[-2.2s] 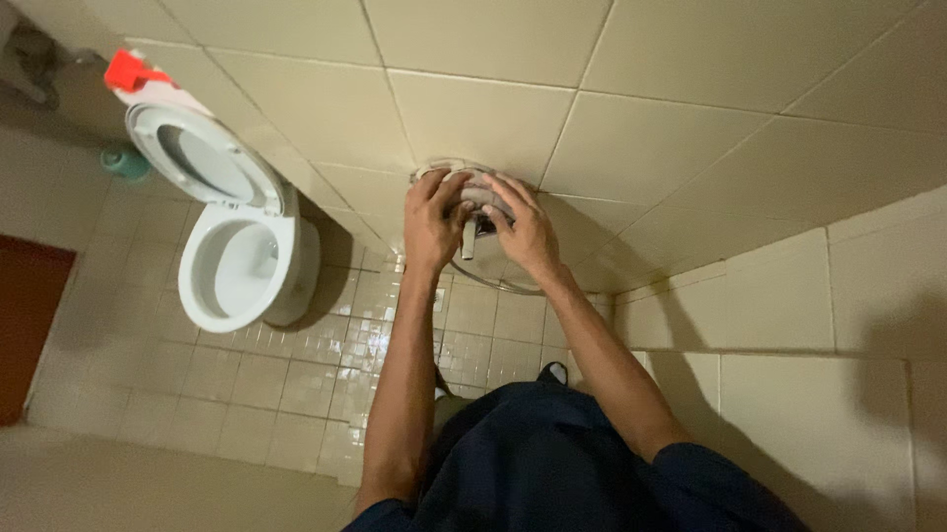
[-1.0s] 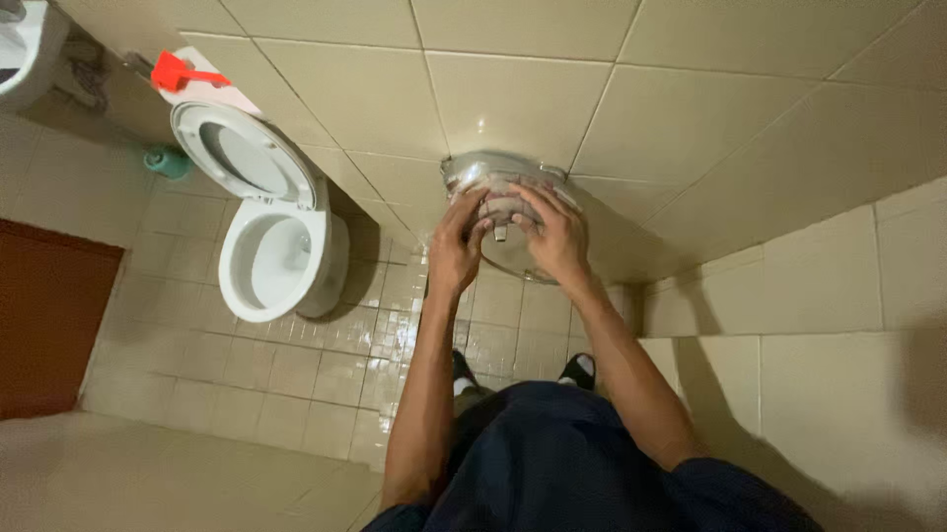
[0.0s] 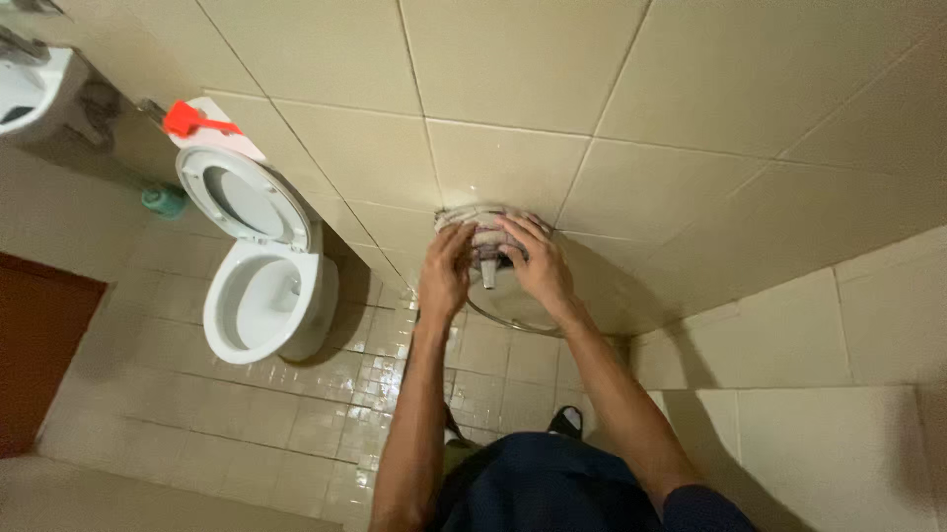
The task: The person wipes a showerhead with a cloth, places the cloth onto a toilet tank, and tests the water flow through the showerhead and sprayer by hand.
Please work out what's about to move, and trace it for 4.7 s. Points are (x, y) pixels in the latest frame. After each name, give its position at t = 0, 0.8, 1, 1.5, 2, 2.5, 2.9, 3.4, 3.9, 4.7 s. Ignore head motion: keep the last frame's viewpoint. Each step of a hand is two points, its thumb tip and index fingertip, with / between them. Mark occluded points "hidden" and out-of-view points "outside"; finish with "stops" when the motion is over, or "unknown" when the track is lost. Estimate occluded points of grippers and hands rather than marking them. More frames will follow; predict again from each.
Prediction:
chrome handheld showerhead: hidden hidden hidden hidden hidden hidden hidden (480, 235) (449, 234) (456, 238)
left hand: (471, 253)/(473, 222) (475, 259)/(475, 229) (471, 261)/(472, 230) (467, 255)/(470, 229) (480, 266)/(478, 237) (467, 253)/(476, 223) (473, 245)/(480, 214) (484, 239)/(493, 209) (496, 249)/(499, 224) (482, 245)/(489, 220)
right hand: (501, 249)/(498, 217) (500, 254)/(501, 225) (501, 257)/(502, 227) (498, 254)/(498, 225) (507, 266)/(507, 235) (509, 246)/(508, 219) (506, 246)/(505, 214) (516, 253)/(518, 218) (519, 263)/(521, 230) (511, 255)/(516, 223)

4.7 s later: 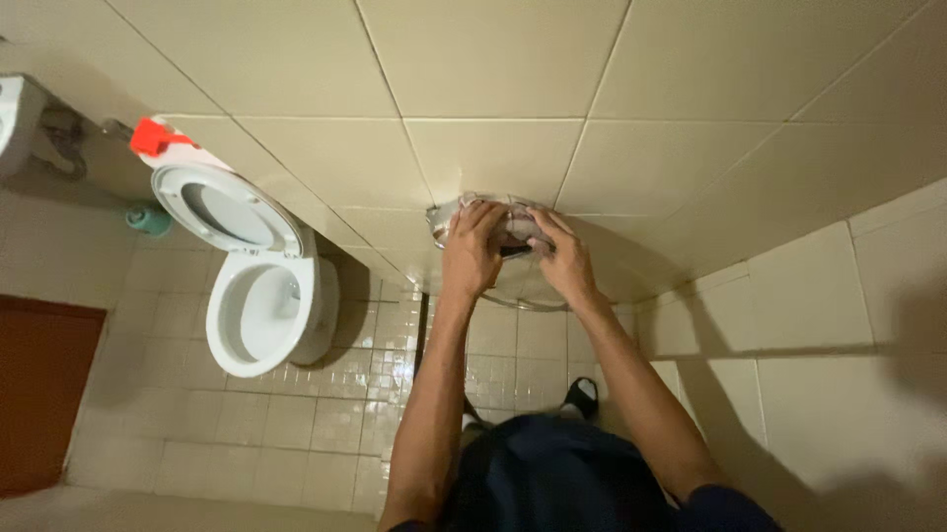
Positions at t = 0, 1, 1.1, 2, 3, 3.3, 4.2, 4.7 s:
chrome handheld showerhead: (471, 228) hidden hidden hidden hidden hidden (505, 246) (481, 235)
left hand: (499, 233)/(504, 206) (497, 237)/(495, 206) (493, 240)/(487, 207) (489, 245)/(483, 211) (479, 238)/(487, 203) (495, 229)/(498, 199) (500, 236)/(501, 211) (482, 232)/(482, 204)
right hand: (529, 240)/(531, 206) (524, 238)/(523, 204) (518, 238)/(518, 204) (517, 237)/(514, 203) (513, 233)/(513, 199) (522, 235)/(525, 200) (529, 242)/(531, 209) (510, 239)/(512, 203)

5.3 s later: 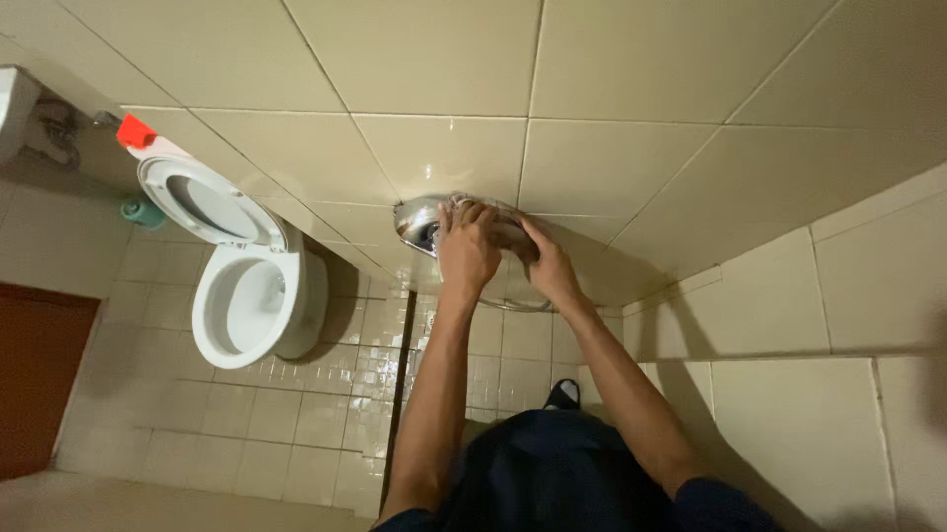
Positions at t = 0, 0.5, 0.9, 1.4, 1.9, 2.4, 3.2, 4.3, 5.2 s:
pink and beige checked cloth: (500, 226) (494, 230) (484, 230) (480, 211) (483, 233) (485, 226) (483, 226) (483, 227) (482, 243)
left hand: (490, 237)/(494, 209) (485, 238)/(486, 211) (472, 247)/(468, 218) (468, 233)/(461, 198) (468, 249)/(467, 216) (471, 243)/(470, 210) (469, 247)/(463, 213) (469, 250)/(463, 216) (472, 264)/(461, 231)
right hand: (515, 245)/(518, 210) (517, 248)/(513, 211) (499, 248)/(499, 212) (493, 228)/(493, 193) (497, 253)/(499, 216) (502, 246)/(503, 212) (494, 241)/(499, 208) (500, 245)/(499, 212) (496, 256)/(497, 226)

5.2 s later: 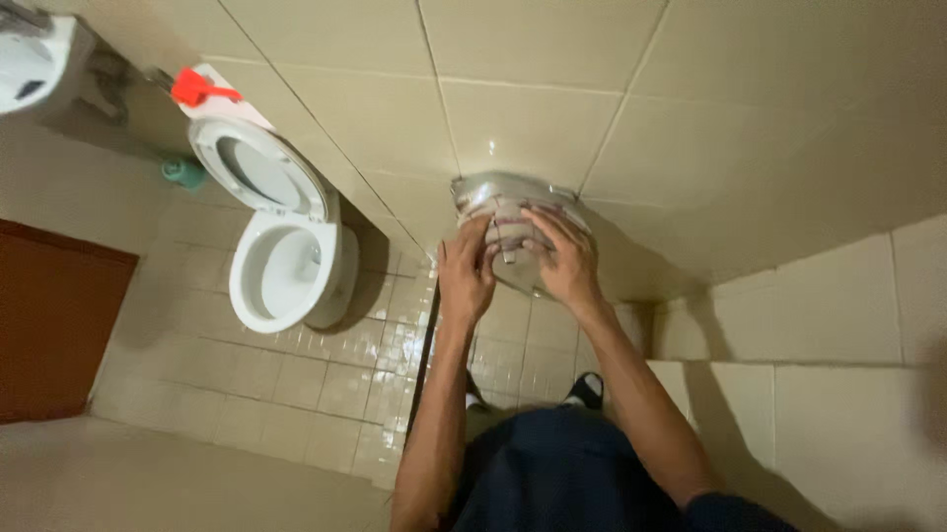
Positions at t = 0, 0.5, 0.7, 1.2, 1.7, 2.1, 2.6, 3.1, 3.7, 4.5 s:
left hand: (497, 247)/(489, 213) (495, 241)/(490, 206) (496, 237)/(492, 203) (499, 228)/(505, 195) (495, 229)/(493, 196) (486, 234)/(481, 197) (490, 234)/(486, 198) (499, 232)/(504, 193) stops

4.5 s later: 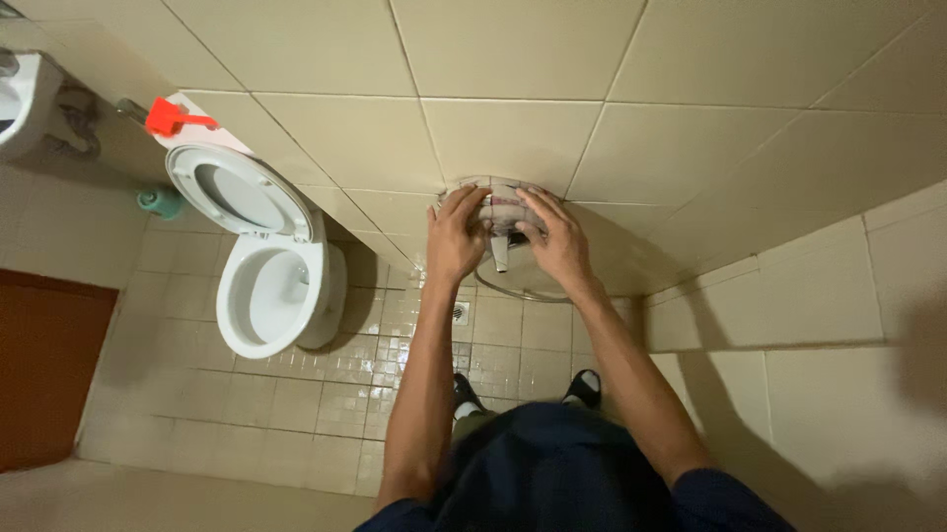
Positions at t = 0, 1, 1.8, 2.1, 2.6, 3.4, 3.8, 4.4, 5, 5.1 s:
pink and beige checked cloth: (502, 205) (503, 209) (502, 206) (502, 204) (491, 206) (483, 211) (483, 212) (500, 197) (495, 201) (493, 201)
chrome handheld showerhead: hidden (487, 220) (505, 231) (507, 229) hidden hidden hidden hidden hidden hidden
left hand: (489, 225)/(486, 191) (490, 224)/(498, 191) (498, 224)/(493, 195) (498, 222)/(490, 191) (480, 230)/(472, 197) (467, 233)/(466, 198) (471, 231)/(467, 197) (482, 224)/(479, 192) (480, 227)/(475, 193) (479, 227)/(471, 193)
right hand: (518, 225)/(521, 189) (525, 227)/(529, 191) (521, 228)/(526, 190) (519, 228)/(524, 191) (507, 225)/(512, 189) (499, 230)/(507, 201) (499, 228)/(505, 197) (513, 218)/(518, 186) stops

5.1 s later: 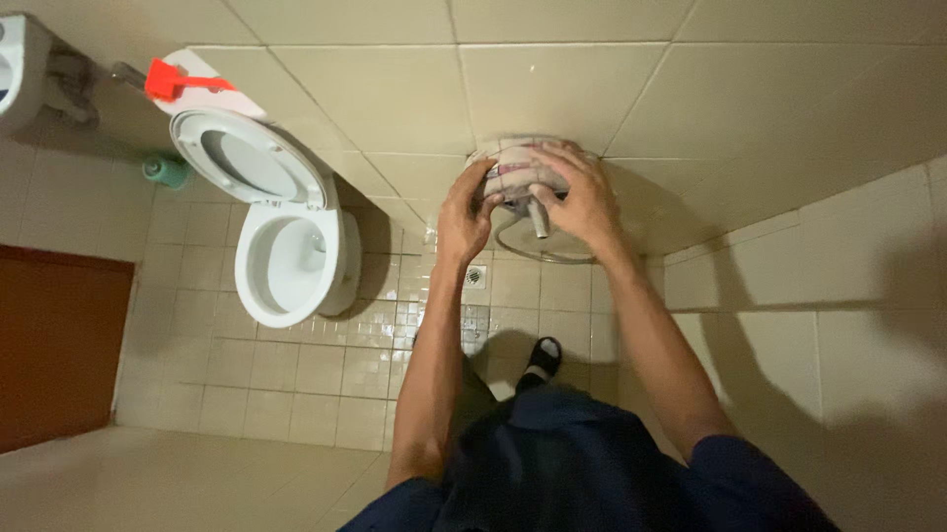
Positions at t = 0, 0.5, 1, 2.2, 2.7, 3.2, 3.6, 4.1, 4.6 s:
pink and beige checked cloth: (513, 168) (478, 175) (388, 129) (177, 129) (226, 133) (344, 162) (414, 125) (478, 119) (502, 141)
chrome handheld showerhead: hidden (524, 191) (427, 145) (198, 140) (259, 138) (383, 149) (515, 156) (543, 125) (548, 139)
left hand: (500, 198)/(491, 162) (434, 199)/(430, 171) (354, 166)/(333, 122) (193, 163)/(196, 144) (224, 161)/(238, 143) (339, 177)/(351, 164) (427, 164)/(422, 146) (472, 162)/(469, 146) (483, 177)/(474, 143)
right hand: (534, 193)/(533, 151) (548, 195)/(549, 152) (447, 163)/(451, 104) (228, 171)/(215, 114) (286, 177)/(281, 120) (407, 185)/(415, 135) (532, 184)/(541, 133) (558, 154)/(554, 114) (552, 160)/(557, 135)

